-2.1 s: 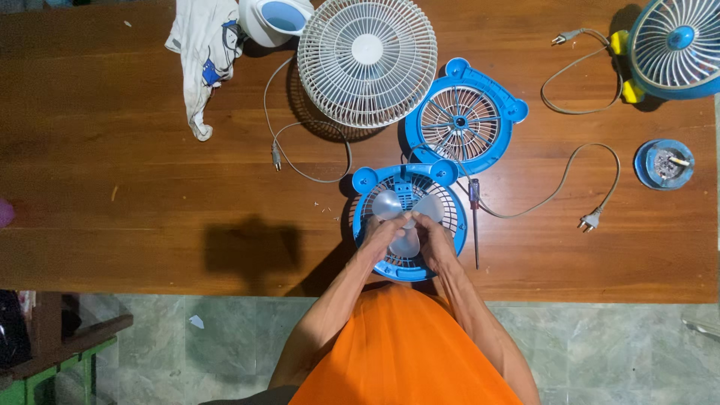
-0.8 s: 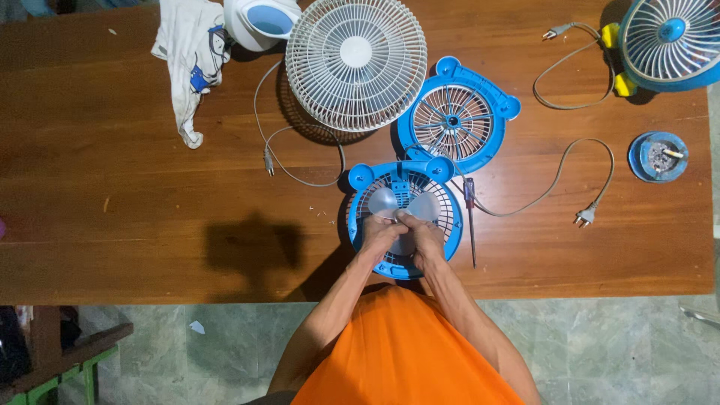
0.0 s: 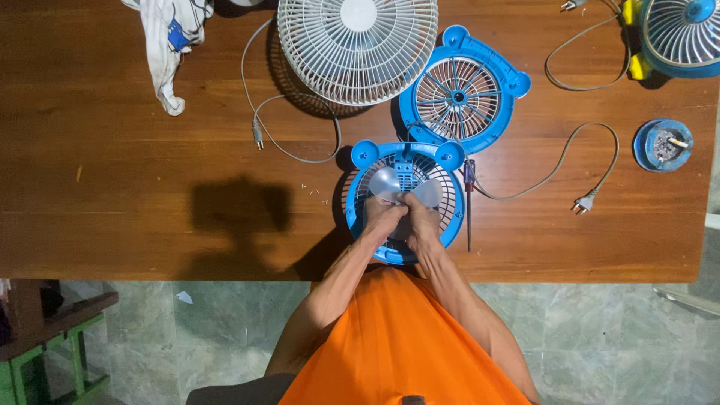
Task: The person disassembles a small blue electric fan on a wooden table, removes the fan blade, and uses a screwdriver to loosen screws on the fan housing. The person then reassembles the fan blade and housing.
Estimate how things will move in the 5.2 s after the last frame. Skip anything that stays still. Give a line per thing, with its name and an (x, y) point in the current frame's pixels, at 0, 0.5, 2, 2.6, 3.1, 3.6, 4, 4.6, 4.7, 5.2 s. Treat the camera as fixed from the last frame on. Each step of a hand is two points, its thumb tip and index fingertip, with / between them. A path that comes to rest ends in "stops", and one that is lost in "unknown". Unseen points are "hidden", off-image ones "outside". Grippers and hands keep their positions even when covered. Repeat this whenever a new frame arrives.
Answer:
left hand: (406, 208)/(407, 202) (405, 213)/(404, 197) (382, 189)/(371, 185) (371, 192)/(367, 185) (380, 193)/(381, 189) (397, 190)/(388, 183) (399, 191)/(389, 185) (400, 195)/(395, 186) (400, 196)/(397, 187) (399, 199)/(398, 192)
right hand: (403, 197)/(401, 200) (417, 204)/(407, 204) (418, 185)/(411, 188) (407, 192)/(405, 194) (408, 192)/(406, 193) (413, 193)/(406, 190) (408, 183)/(404, 189) (401, 186)/(404, 195) stops

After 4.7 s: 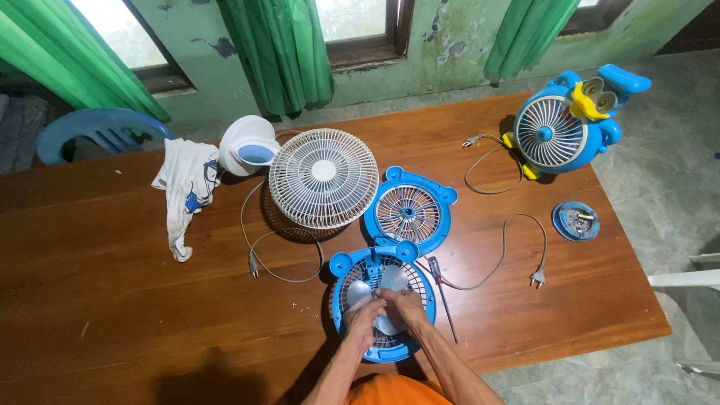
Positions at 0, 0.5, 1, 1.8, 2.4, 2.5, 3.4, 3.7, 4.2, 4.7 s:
left hand: (382, 302)/(379, 294) (381, 304)/(380, 299) (381, 305)/(380, 303) (385, 308)/(384, 301) (386, 306)/(384, 298) (385, 311)/(381, 299) (372, 301)/(368, 286) (374, 312)/(365, 293) (378, 316)/(371, 303) (367, 315)/(368, 295)
right hand: (379, 291)/(383, 301) (380, 294)/(381, 301) (378, 295)/(380, 303) (376, 293)/(380, 300) (377, 290)/(382, 299) (383, 291)/(387, 304) (403, 300)/(400, 283) (399, 304)/(397, 296) (393, 301)/(402, 294) (375, 298)/(389, 287)

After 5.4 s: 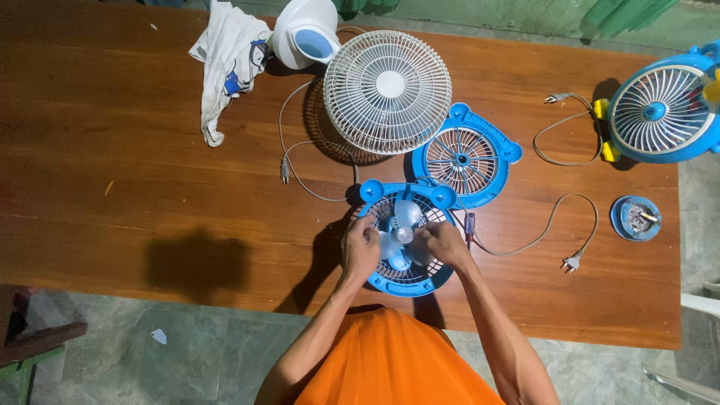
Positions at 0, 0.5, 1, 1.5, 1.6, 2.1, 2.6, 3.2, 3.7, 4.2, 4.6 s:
translucent three-blade fan propeller: (404, 234) (404, 232) (400, 237) (402, 242) (401, 241) (397, 238) (397, 232) (398, 234) (400, 243) (398, 217) (399, 227)
blue fan housing with motor mount: (405, 240) (405, 238) (400, 242) (402, 248) (402, 249) (399, 247) (399, 242) (400, 242) (405, 250) (411, 260) (411, 260)
left hand: (375, 230)/(374, 217) (386, 237)/(381, 239) (407, 233)/(389, 233) (403, 249)/(395, 240) (403, 249)/(394, 240) (406, 243)/(398, 233) (403, 240)/(394, 230) (406, 238)/(395, 232) (410, 247)/(406, 229) (399, 215)/(397, 211) (397, 231)/(398, 220)
right hand: (419, 229)/(417, 231) (419, 224)/(410, 230) (413, 229)/(407, 232) (404, 230)/(405, 238) (401, 231)/(403, 238) (397, 228)/(401, 238) (394, 221)/(402, 236) (396, 226)/(400, 237) (398, 232)/(397, 242) (447, 217)/(433, 227) (446, 235)/(434, 237)

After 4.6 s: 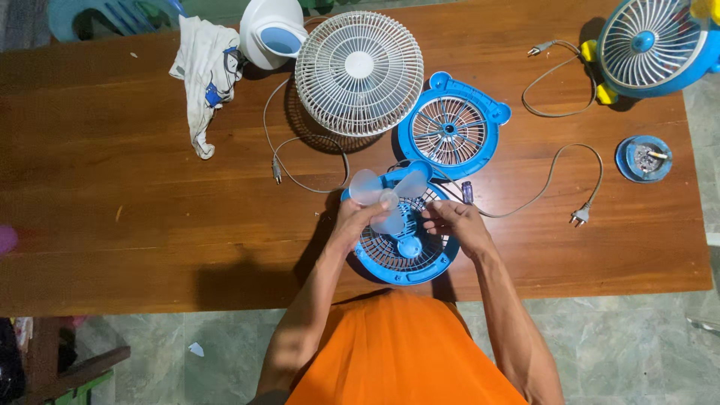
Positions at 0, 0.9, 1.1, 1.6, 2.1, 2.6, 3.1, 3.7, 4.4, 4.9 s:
translucent three-blade fan propeller: (388, 199) (405, 224) (406, 224) (409, 226) (417, 208) (462, 159) (463, 145) stops
left hand: (387, 204)/(389, 194) (387, 232)/(389, 221) (389, 233)/(390, 222) (392, 231)/(395, 222) (387, 219)/(389, 208) (393, 203)/(392, 189) (369, 216)/(366, 204) (371, 214)/(367, 202) (368, 198)/(361, 185) (388, 203)/(382, 186)
right hand: (439, 202)/(429, 207) (445, 219)/(435, 219) (445, 219)/(435, 220) (450, 220)/(439, 220) (458, 211)/(448, 211) (488, 188)/(479, 183) (473, 180)/(471, 174) (476, 193)/(472, 188) (468, 233)/(463, 232) (503, 211)/(501, 223)

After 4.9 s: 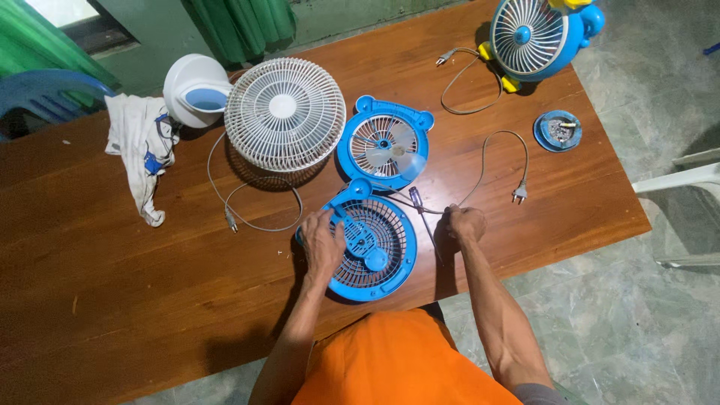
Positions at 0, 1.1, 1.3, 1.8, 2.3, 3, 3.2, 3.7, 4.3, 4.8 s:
blue fan housing with motor mount: (362, 246) (360, 254) (360, 254) (360, 254) (362, 253) (409, 252) (397, 248) (374, 246) (391, 236) (388, 235)
grey power cord with plug: (485, 152) (479, 163) (449, 160) (373, 159) (324, 144) (255, 238) (246, 267) (280, 265) (333, 293) (289, 244)
left hand: (340, 225)/(331, 210) (438, 211)/(459, 142) (449, 192)/(435, 126) (377, 152)/(386, 143) (339, 141)/(355, 143) (285, 218)/(326, 234) (277, 250)/(308, 260) (304, 257)/(296, 260) (333, 239)/(331, 234) (326, 239)/(328, 248)
right hand: (453, 205)/(455, 217) (467, 193)/(478, 193) (456, 190)/(467, 189) (411, 244)/(426, 237) (411, 263)/(410, 253) (411, 200)/(412, 201) (387, 202)/(386, 196) (373, 194)/(371, 181) (452, 226)/(451, 218) (437, 204)/(435, 197)

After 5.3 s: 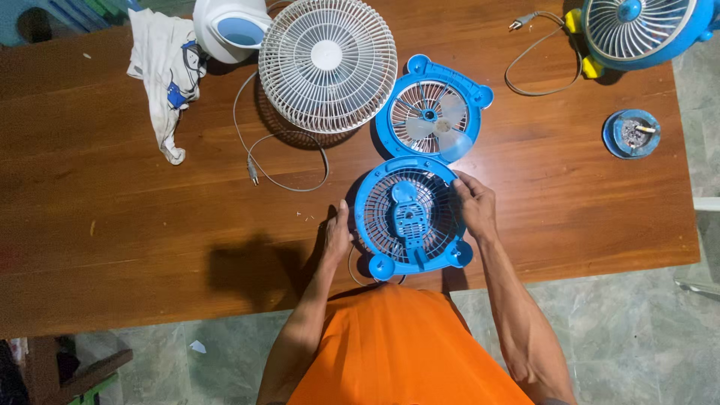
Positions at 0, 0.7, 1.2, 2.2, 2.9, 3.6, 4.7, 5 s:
blue fan housing with motor mount: (409, 216) (406, 216) (403, 219) (403, 217) (401, 217) (374, 209) (410, 212) (414, 215)
purple-handled screwdriver: hidden hidden hidden (513, 204) (471, 216) (468, 207) (467, 221) (466, 225)
left hand: (341, 203)/(356, 215) (347, 202)/(348, 197) (351, 209)/(344, 199) (364, 214)/(359, 204) (345, 210)/(338, 211) (384, 304)/(376, 283) (403, 240)/(384, 214) (414, 243)/(396, 209)
right hand: (456, 182)/(451, 173) (461, 205)/(461, 201) (448, 207)/(454, 201) (501, 203)/(511, 196) (460, 217)/(468, 213) (463, 208)/(475, 201) (458, 221)/(469, 214) (455, 224)/(466, 217)

